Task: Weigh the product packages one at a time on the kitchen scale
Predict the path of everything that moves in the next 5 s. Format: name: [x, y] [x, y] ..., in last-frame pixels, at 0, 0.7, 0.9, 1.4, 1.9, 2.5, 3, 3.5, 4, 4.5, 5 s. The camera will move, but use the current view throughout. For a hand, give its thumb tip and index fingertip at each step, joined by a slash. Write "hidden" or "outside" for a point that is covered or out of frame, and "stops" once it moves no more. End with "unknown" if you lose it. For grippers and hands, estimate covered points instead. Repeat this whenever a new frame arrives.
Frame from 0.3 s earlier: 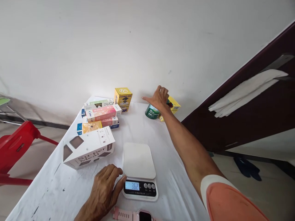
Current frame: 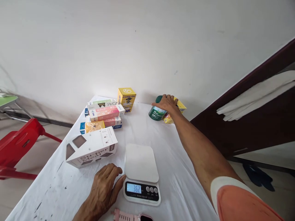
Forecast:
green lidded tub: [158, 109] [160, 119] [161, 135] [146, 163] [153, 177] [153, 176] [147, 135] [130, 114] [134, 112] stops
yellow chocolate snack box: [179, 109] [179, 109] [179, 109] [179, 109] [179, 109] [179, 109] [179, 109] [179, 109] [170, 112] [163, 124] [148, 157]
left hand: [121, 176]/[122, 178] [121, 176]/[120, 177] [122, 178]/[121, 179] [118, 173]/[117, 175] [115, 168]/[114, 173] [115, 168]/[115, 171] [115, 168]/[117, 171] [114, 170]/[118, 173] [116, 168]/[118, 170] stops
right hand: [150, 104]/[161, 98] [156, 121]/[162, 103] [159, 135]/[161, 112] [143, 165]/[139, 134] [216, 167]/[193, 135] [149, 183]/[164, 135] [141, 134]/[153, 116] [126, 115]/[136, 104] [167, 108]/[184, 104] [166, 126]/[169, 121] [151, 168]/[153, 149]

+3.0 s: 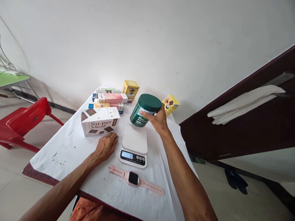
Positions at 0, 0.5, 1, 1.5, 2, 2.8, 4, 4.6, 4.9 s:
green lidded tub: [145, 110] [134, 99] [138, 95] stops
yellow chocolate snack box: [170, 105] [170, 105] [168, 105] [159, 109] [144, 128] [140, 126] [135, 107] [136, 110] [143, 106]
left hand: [116, 138]/[117, 141] [115, 140]/[118, 143] [116, 139]/[118, 142] [117, 140]/[117, 142] [116, 140]/[117, 141] [116, 139]/[117, 140] [116, 140]/[118, 140] [116, 140]/[117, 139] [123, 141]/[123, 138]
right hand: [141, 112]/[152, 102] [129, 101]/[139, 94] [165, 102]/[180, 100] [161, 111]/[164, 109] [145, 133]/[148, 124] [165, 134]/[157, 137] [135, 110]/[139, 108] [137, 117]/[142, 110] [155, 135]/[155, 133]

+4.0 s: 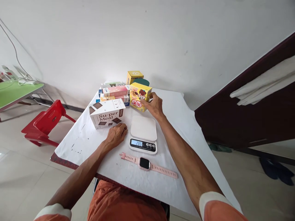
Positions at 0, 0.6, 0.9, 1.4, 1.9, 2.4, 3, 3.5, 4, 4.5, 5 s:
yellow chocolate snack box: [140, 97] [141, 99] [146, 94] stops
white Super Meal box: [107, 114] [107, 114] [107, 114] [109, 113] [142, 109] [156, 115] [154, 116] [154, 116] [154, 116] [157, 116] [203, 95]
left hand: [125, 130]/[126, 130] [125, 130]/[126, 130] [130, 130]/[130, 128] [111, 116]/[105, 102] [141, 113]/[138, 94] [157, 115]/[155, 98] [132, 111]/[129, 98] [128, 117]/[124, 102] [129, 117]/[124, 103] [152, 117]/[154, 102] [190, 98]/[196, 84]
right hand: [141, 100]/[145, 98] [144, 107]/[148, 99] [164, 122]/[164, 121] [172, 132]/[170, 132] [175, 133]/[172, 132] [176, 132]/[173, 134] [168, 132]/[165, 135] stops

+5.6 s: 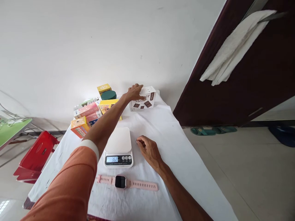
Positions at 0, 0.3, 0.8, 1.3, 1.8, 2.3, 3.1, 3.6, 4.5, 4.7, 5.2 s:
green lidded tub: [109, 96] [109, 96] [109, 96] [109, 96] [109, 96] [109, 96] [109, 96] [109, 96] [109, 96] [112, 104] [114, 122]
yellow chocolate snack box: [109, 109] [109, 109] [111, 112] [107, 113] [113, 135] [114, 138] [144, 107] stops
white Super Meal box: [143, 99] [139, 91] stops
left hand: [143, 100]/[143, 87] [126, 103]/[126, 90] [110, 110]/[111, 103] [105, 108]/[107, 99] [114, 130]/[117, 119] [107, 137]/[107, 117] [142, 104]/[140, 97] [141, 103]/[139, 92] [116, 98]/[104, 93] [116, 99]/[104, 90] [119, 120]/[108, 99]

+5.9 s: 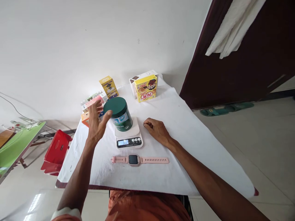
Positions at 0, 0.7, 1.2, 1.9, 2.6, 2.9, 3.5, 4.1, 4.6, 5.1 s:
yellow COME ON box: [109, 87] [109, 87] [109, 87] [109, 87] [109, 87] [110, 84] [112, 83] [119, 90] [119, 113] [116, 113]
green lidded tub: [118, 114] [118, 114] [119, 114] [154, 93] stops
left hand: [110, 111]/[103, 102] [98, 128]/[100, 124] [124, 117]/[108, 100] [161, 93]/[146, 80] [112, 84]/[102, 73] [112, 87]/[102, 79] [116, 81]/[105, 80] [121, 92]/[110, 77] [126, 114]/[112, 98] [87, 115]/[85, 106]

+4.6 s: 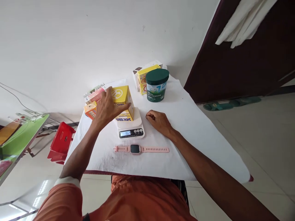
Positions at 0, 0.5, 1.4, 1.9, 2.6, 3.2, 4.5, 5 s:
yellow COME ON box: [122, 103] [120, 104] [120, 104] [120, 92] [133, 83] stops
small orange box: [91, 110] [91, 110] [91, 110] [91, 110] [91, 110] [91, 110] [123, 110] [125, 111]
left hand: [129, 105]/[115, 89] [91, 105]/[89, 96] [115, 111]/[99, 90] [120, 98]/[118, 77] [134, 85]/[128, 72] [108, 90]/[98, 80] [129, 111]/[118, 98] [123, 105]/[113, 97]

